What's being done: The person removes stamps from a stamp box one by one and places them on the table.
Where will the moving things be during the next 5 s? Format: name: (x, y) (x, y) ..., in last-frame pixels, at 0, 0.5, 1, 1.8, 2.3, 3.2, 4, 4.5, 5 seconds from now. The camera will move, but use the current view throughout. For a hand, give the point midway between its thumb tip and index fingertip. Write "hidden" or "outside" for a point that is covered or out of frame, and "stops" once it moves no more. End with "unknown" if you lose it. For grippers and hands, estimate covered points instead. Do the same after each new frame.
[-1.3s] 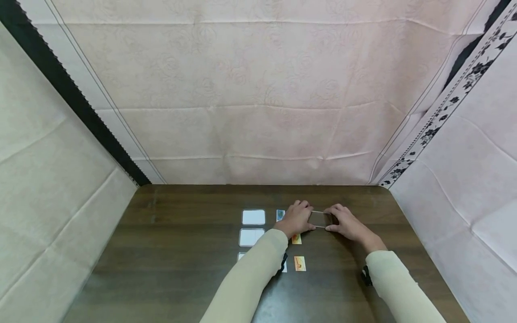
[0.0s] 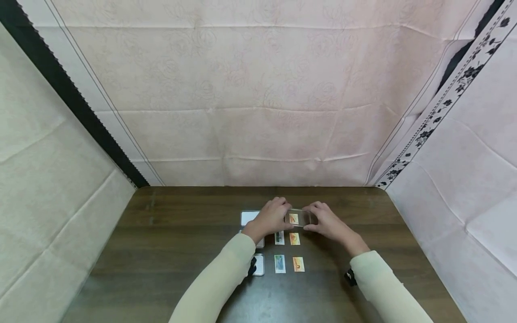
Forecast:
clear plastic box lid: (296, 218) (283, 218) (273, 217) (256, 217) (253, 217) stops
left hand: (291, 217) (277, 217) (265, 217) (250, 216) (247, 217) stops
right hand: (301, 219) (287, 218) (276, 217) (260, 216) (257, 217) stops

